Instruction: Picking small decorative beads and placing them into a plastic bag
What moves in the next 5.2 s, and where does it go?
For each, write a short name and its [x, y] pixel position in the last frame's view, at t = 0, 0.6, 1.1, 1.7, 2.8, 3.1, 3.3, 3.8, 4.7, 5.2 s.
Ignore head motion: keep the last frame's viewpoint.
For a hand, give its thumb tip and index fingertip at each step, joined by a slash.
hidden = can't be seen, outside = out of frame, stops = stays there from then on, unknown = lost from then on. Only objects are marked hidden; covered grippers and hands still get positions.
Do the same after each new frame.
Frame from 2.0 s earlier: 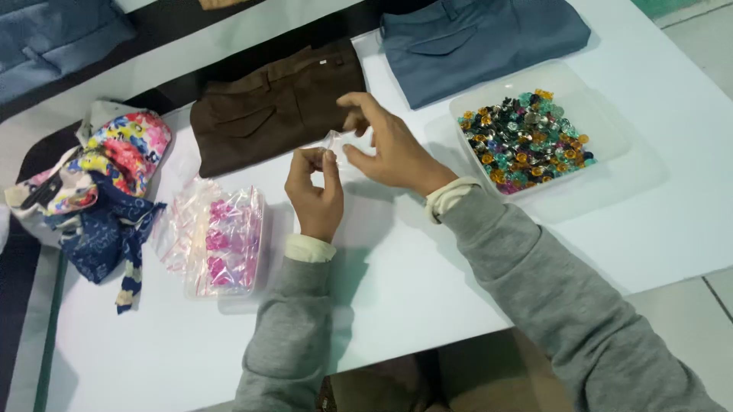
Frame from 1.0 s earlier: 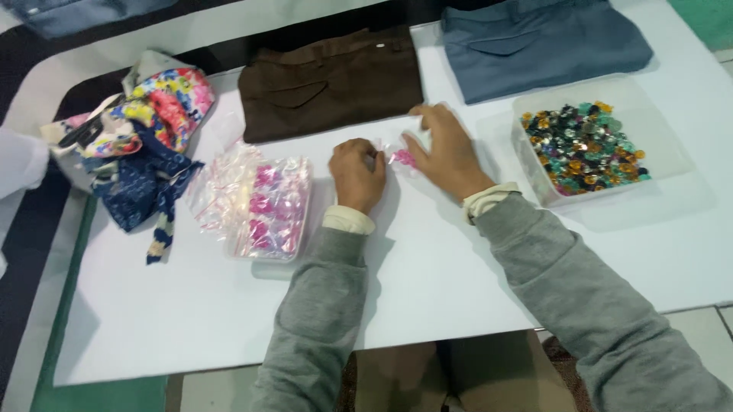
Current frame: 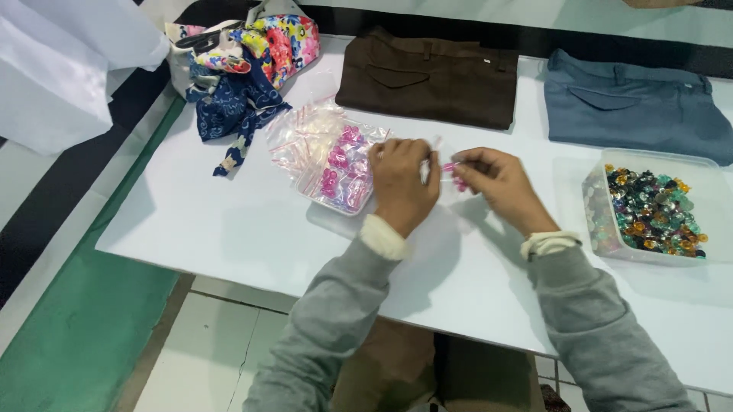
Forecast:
small clear zip bag of pink beads: [449, 174] [339, 189] [341, 188] [333, 184] stops
left hand: [434, 158]/[430, 159] [322, 177]/[315, 180] [336, 180]/[322, 165] [463, 219]/[445, 184] [501, 171]/[508, 146] [511, 166]/[515, 143] [512, 165]/[515, 143] [654, 194]/[667, 181] [623, 186]/[624, 196] [631, 176]/[653, 176]
right hand: [454, 170]/[454, 158] [355, 173]/[357, 166] [360, 183]/[362, 175] [482, 179]/[485, 167] [590, 143]/[594, 150] [644, 198]/[651, 178] [618, 206]/[624, 200] [704, 172]/[709, 194] [694, 185]/[685, 193] [665, 198]/[666, 206]

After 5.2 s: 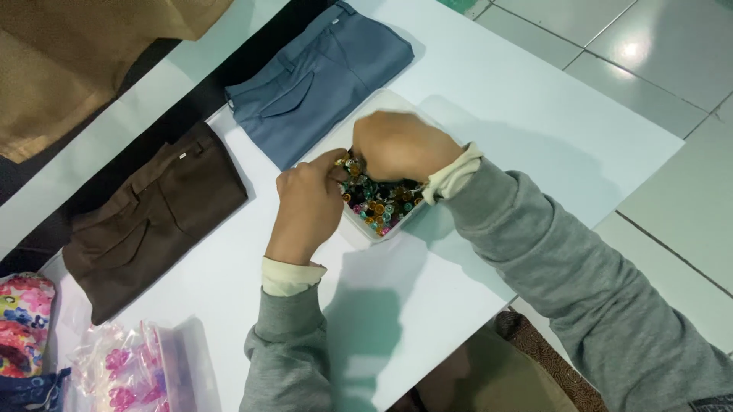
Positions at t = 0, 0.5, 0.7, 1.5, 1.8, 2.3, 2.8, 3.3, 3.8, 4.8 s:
pink bead: hidden hidden hidden hidden hidden hidden hidden [322, 153] [313, 151] [234, 247]
pink bead: hidden hidden hidden hidden hidden hidden hidden hidden [325, 141] [223, 292]
left hand: [327, 181]/[347, 156] [324, 175]/[345, 158] [317, 172]/[339, 154] [322, 172]/[341, 157] [325, 171]/[341, 156] [329, 170]/[341, 158] [332, 158]/[326, 134] [330, 159]/[327, 140] [325, 152]/[324, 141] [246, 244]/[238, 241]
right hand: [372, 164]/[382, 166] [381, 149]/[384, 153] [362, 170]/[370, 172] [381, 152]/[385, 153] [363, 152]/[365, 153] [372, 156]/[376, 159] [328, 142]/[320, 131] [364, 166]/[369, 167] [337, 135]/[341, 148] [238, 285]/[227, 287]

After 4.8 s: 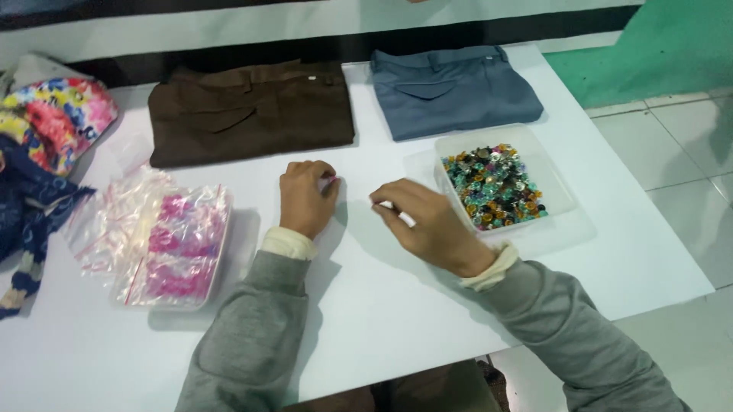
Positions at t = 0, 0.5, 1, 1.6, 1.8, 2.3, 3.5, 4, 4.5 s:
pink bead: [332, 180] [334, 183] [330, 185] [353, 184] [362, 183] stops
pink bead: [373, 203] [350, 186] [347, 182] [361, 182] stops
left hand: [336, 184]/[333, 177] [340, 188]/[334, 179] [333, 188]/[335, 182] [331, 173]/[323, 187] [337, 180]/[326, 210] [371, 189]/[375, 185] [459, 166]/[463, 170] [457, 177]/[462, 170] [467, 160]/[474, 149]
right hand: [374, 206]/[368, 202] [351, 187]/[351, 181] [351, 183]/[347, 178] [353, 198]/[355, 190] [359, 219]/[362, 227] [455, 139]/[454, 146] [521, 168]/[510, 168] [507, 156]/[504, 163] [515, 143]/[506, 150]

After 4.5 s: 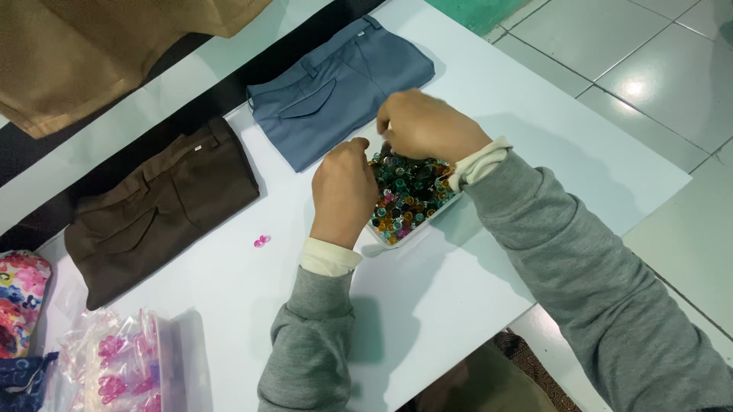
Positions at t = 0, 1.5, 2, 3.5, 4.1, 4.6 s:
left hand: [360, 165]/[363, 149] [369, 178]/[367, 170] [379, 189]/[377, 188] [378, 196]/[378, 198] [387, 190]/[388, 185] [361, 173]/[370, 165]
right hand: [391, 130]/[390, 138] [394, 151]/[392, 155] [405, 149]/[409, 154] [403, 170]/[400, 177] [412, 160]/[416, 160] [400, 157]/[392, 156]

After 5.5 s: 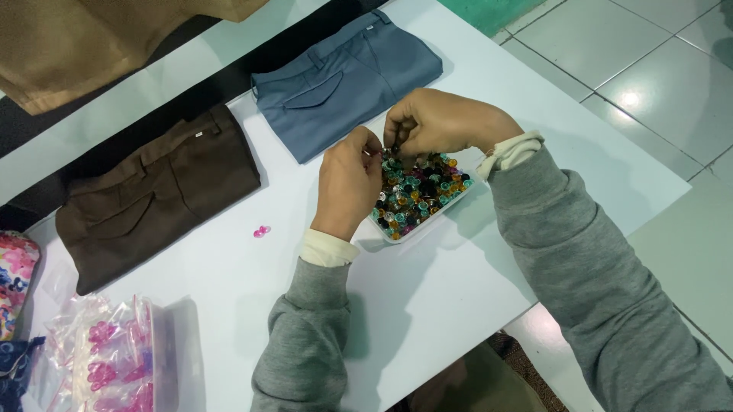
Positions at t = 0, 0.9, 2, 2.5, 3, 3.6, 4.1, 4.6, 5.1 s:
pink bead: hidden hidden [378, 139] [369, 138] [341, 164] [295, 215] [267, 245] stops
pink bead: hidden hidden [381, 129] [374, 127] [344, 126] [264, 263] [262, 245] [263, 244] [273, 240]
left hand: [374, 159]/[376, 151] [380, 171]/[388, 169] [379, 146]/[375, 139] [370, 139]/[361, 135] [336, 170]/[335, 160] [269, 239]/[257, 229] [269, 251]/[263, 243] [264, 252]/[261, 247] [255, 246]/[247, 248]
right hand: [401, 154]/[388, 149] [413, 150]/[416, 149] [387, 137]/[368, 129] [374, 129]/[374, 123] [343, 126]/[338, 123] [265, 265]/[251, 266] [268, 249]/[264, 243] [271, 246]/[267, 241] [271, 247]/[270, 235]

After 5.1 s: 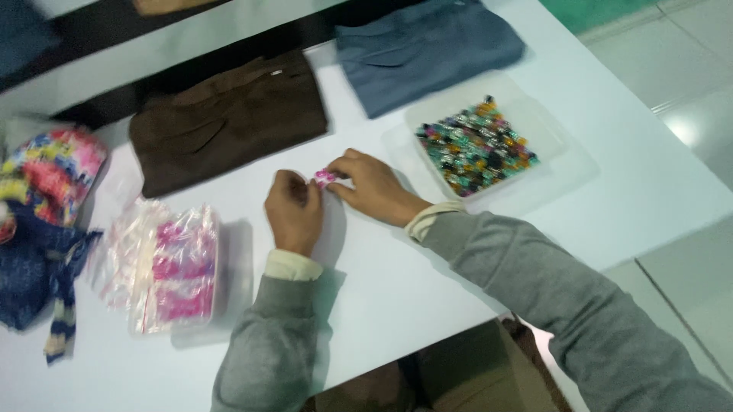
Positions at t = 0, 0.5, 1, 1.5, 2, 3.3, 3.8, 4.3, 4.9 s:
left hand: [312, 181]/[303, 182] [319, 181]/[316, 211] [348, 180]/[342, 202] [364, 180]/[364, 191] [449, 129]/[459, 124] [432, 147]/[430, 149] [423, 123]/[428, 118] [426, 127]/[430, 133] [446, 118]/[454, 117]
right hand: [328, 184]/[328, 174] [345, 188]/[344, 189] [406, 90]/[425, 100] [447, 140]/[452, 138] [448, 131]/[446, 128] [483, 127]/[480, 139] [451, 140]/[446, 142] [485, 118]/[485, 124] [482, 111]/[477, 119]

